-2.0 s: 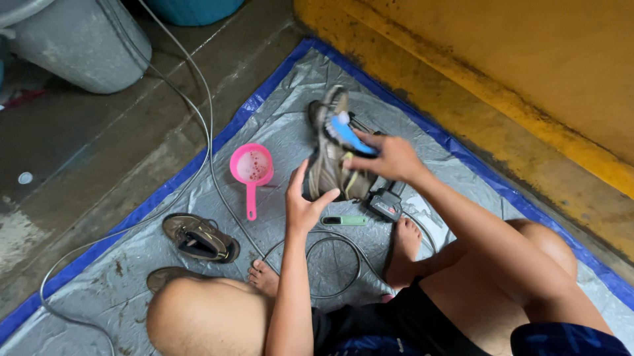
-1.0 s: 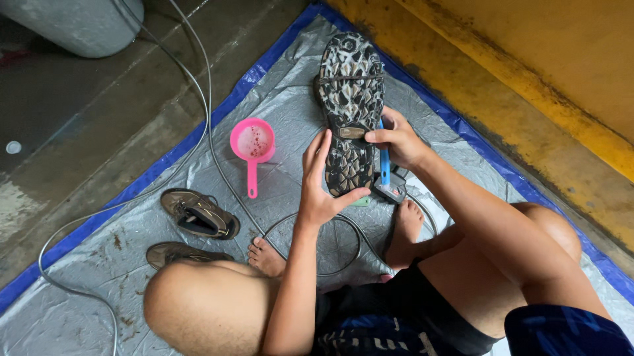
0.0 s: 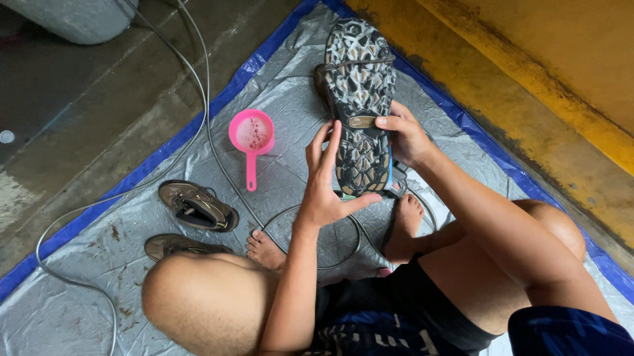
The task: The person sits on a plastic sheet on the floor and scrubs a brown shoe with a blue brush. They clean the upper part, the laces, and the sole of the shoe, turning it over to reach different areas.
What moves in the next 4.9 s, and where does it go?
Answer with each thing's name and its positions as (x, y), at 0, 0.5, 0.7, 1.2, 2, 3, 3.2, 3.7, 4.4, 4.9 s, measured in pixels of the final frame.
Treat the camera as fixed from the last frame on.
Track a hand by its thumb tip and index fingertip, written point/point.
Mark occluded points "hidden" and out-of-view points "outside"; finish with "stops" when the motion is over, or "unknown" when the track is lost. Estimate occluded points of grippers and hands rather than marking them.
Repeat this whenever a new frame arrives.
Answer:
brown shoe: (361, 106) (379, 103) (383, 102) (385, 103) (379, 104) (355, 127) (344, 136) (331, 145) (338, 153) (337, 154)
blue scrub brush: (390, 166) hidden hidden hidden hidden (382, 112) (369, 117) (376, 108) (390, 101) (392, 106)
left hand: (383, 202)/(337, 122) (362, 174)/(352, 126) (357, 176)/(352, 131) (352, 165)/(344, 128) (349, 168)/(335, 126) (346, 157)/(311, 118) (343, 154)/(312, 122) (326, 149)/(301, 127) (334, 151)/(304, 124) (333, 153)/(305, 127)
right hand: (373, 121)/(363, 104) (371, 122)/(379, 103) (371, 124)/(378, 101) (371, 122)/(378, 102) (369, 124)/(374, 106) (352, 147)/(354, 124) (344, 156)/(348, 129) (360, 114)/(362, 85) (350, 113)/(345, 102) (352, 122)/(351, 113)

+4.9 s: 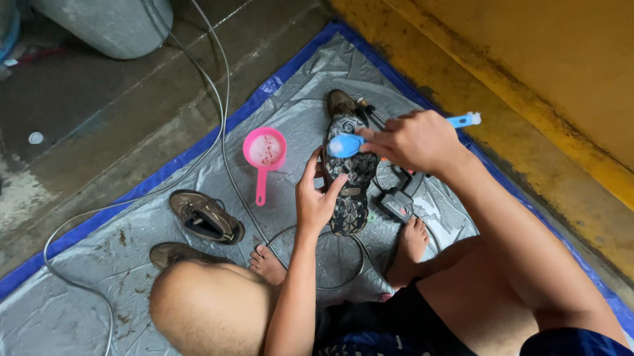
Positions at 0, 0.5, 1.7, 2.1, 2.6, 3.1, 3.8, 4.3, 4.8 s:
blue scrub brush: (404, 133) (403, 132) (396, 124) (426, 102) (393, 120) (405, 106) (400, 112) (417, 95) (408, 111)
right hand: (366, 146)/(364, 137) (365, 145)/(367, 135) (361, 149)/(365, 129) (373, 109)/(404, 108) (343, 138)/(372, 133) (357, 122)/(388, 119) (350, 130)/(381, 125) (367, 115)/(398, 109) (362, 134)/(392, 124)

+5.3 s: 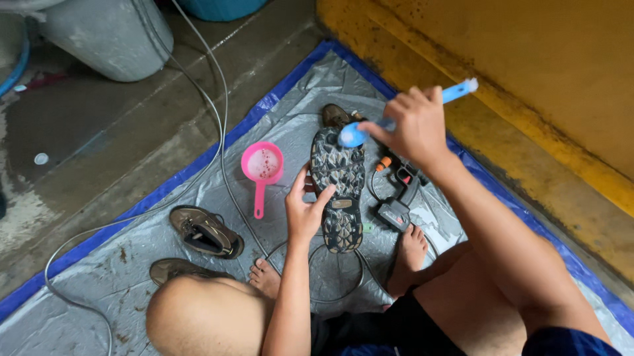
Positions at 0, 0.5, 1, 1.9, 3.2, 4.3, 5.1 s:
blue scrub brush: (407, 112) (415, 111) (407, 117) (406, 118) (393, 122) (374, 134) (384, 124)
right hand: (362, 127)/(389, 122) (369, 131)/(398, 121) (366, 149)/(394, 134) (356, 145)/(389, 132) (346, 149)/(379, 137) (332, 160)/(362, 147) (338, 143)/(369, 136)

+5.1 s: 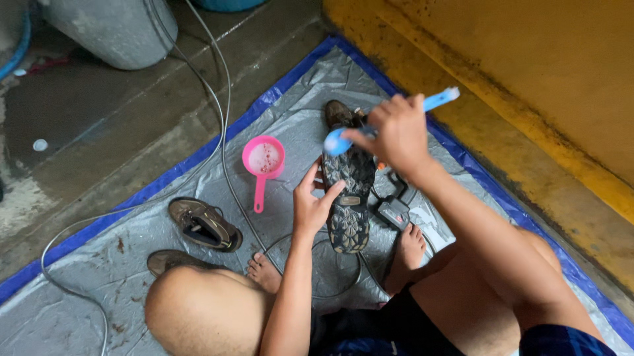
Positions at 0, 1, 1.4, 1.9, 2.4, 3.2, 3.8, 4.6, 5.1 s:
brown shoe: (349, 189) (350, 190) (350, 190) (343, 188) (335, 186) (327, 180) stops
blue scrub brush: (391, 120) (402, 109) (400, 110) (394, 121) (402, 124) (393, 126) (377, 143) (401, 116) (395, 124)
left hand: (342, 182)/(321, 157) (346, 185)/(323, 157) (345, 185)/(325, 157) (337, 183)/(316, 157) (328, 176)/(307, 155) (320, 174)/(297, 153) stops
right hand: (344, 137)/(375, 131) (354, 116)/(384, 116) (356, 117)/(386, 118) (352, 141)/(382, 133) (360, 155)/(389, 140) (355, 156)/(382, 142) (352, 184)/(371, 160) (357, 147)/(390, 129) (357, 161)/(388, 141)

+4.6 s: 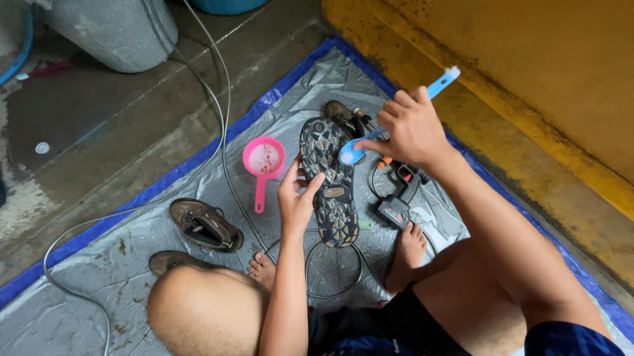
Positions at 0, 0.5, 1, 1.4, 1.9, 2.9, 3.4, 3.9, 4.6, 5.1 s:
blue scrub brush: (399, 115) (393, 122) (374, 148) (378, 136) (402, 113) (375, 135) (379, 123) (388, 124) (393, 139) (359, 153)
left hand: (321, 174)/(299, 152) (321, 175)/(300, 155) (319, 175)/(297, 155) (321, 176)/(299, 156) (324, 175)/(302, 154) (331, 181)/(309, 156) (333, 179)/(311, 155) (333, 179)/(311, 156) (322, 170)/(298, 151) (321, 172)/(298, 151)
right hand: (357, 146)/(389, 128) (356, 160)/(387, 140) (343, 187)/(367, 164) (346, 170)/(369, 152) (359, 134)/(391, 123) (336, 159)/(366, 147) (336, 141)/(369, 133) (346, 140)/(377, 135) (369, 123)/(379, 143) (328, 165)/(343, 169)

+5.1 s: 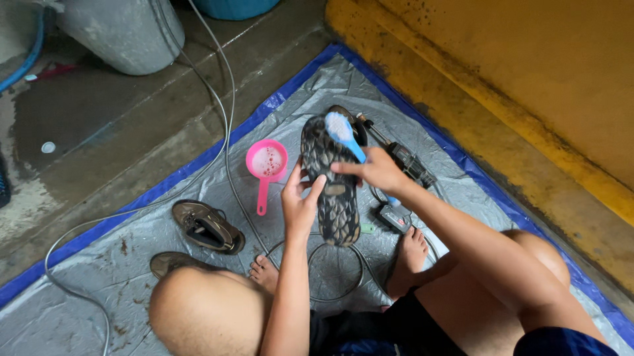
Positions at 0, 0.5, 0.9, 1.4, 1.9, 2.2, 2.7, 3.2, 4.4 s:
brown shoe: (332, 178) (355, 134) (354, 138) (342, 142) (347, 140) (350, 144) (352, 146) (357, 148) (361, 157)
blue scrub brush: (362, 158) (397, 118) (394, 121) (396, 120) (386, 123) (393, 117) (409, 107) (404, 105) (424, 86)
left hand: (324, 176)/(301, 155) (371, 202)/(327, 154) (369, 203)/(328, 156) (359, 202)/(321, 157) (360, 204)/(325, 158) (361, 205)/(328, 159) (363, 208)/(330, 160) (366, 210)/(335, 161) (364, 215)/(339, 168)
right hand: (330, 169)/(345, 173) (364, 119)/(375, 130) (363, 126)/(372, 135) (368, 116)/(372, 111) (344, 139)/(372, 135) (351, 132)/(379, 127) (364, 123)/(393, 118) (356, 115)/(391, 115) (377, 89)/(412, 94)

